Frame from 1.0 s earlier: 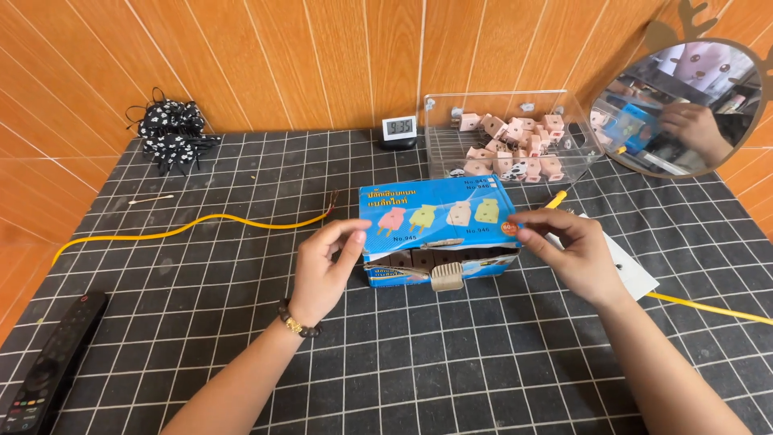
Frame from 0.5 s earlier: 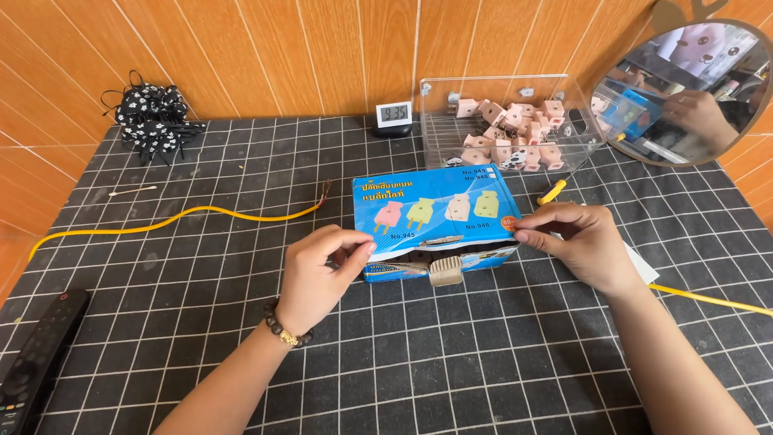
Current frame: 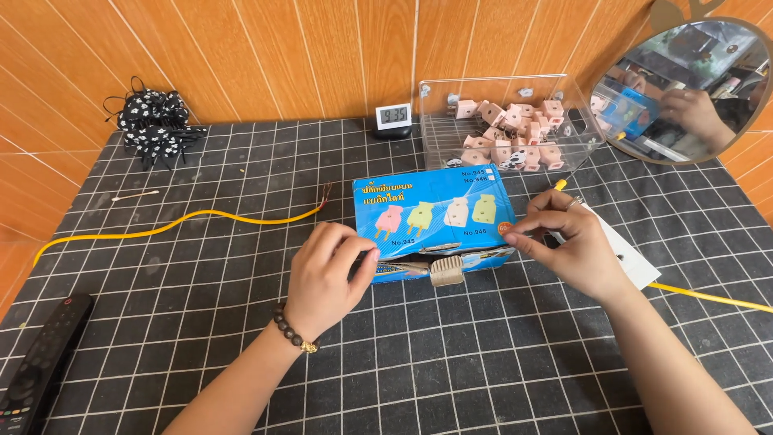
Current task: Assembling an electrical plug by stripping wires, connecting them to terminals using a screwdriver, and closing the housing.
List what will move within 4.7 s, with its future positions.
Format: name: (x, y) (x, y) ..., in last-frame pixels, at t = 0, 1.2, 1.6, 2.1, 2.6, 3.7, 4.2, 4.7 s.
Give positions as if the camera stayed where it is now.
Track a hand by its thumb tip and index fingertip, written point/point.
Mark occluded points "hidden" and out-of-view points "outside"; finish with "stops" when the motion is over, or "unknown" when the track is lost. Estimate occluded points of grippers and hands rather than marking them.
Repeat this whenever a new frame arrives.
left hand: (375, 249)/(372, 249) (414, 287)/(432, 274) (414, 283)/(430, 266) (415, 281)/(431, 260) (428, 273)/(431, 271) (422, 259)/(437, 257) (430, 261)/(419, 256) (430, 262)/(417, 258)
right hand: (508, 239)/(510, 232) (457, 267)/(456, 261) (456, 261)/(453, 258) (442, 251)/(444, 230) (443, 249)/(444, 246) (448, 244)/(451, 244) stops

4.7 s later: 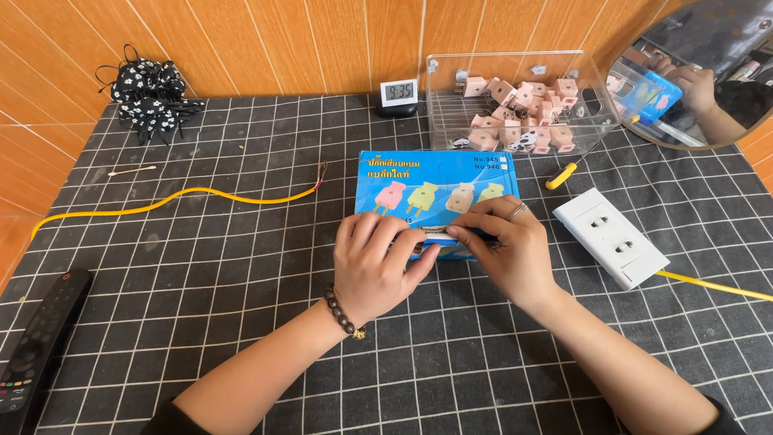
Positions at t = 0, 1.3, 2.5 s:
blue cardboard plug box: (436, 203) (438, 202) (451, 248)
left hand: (435, 243)/(422, 240) (439, 249)/(421, 203) (418, 346)/(417, 273)
right hand: (454, 224)/(457, 225) (449, 236)/(462, 217) (530, 328)/(540, 263)

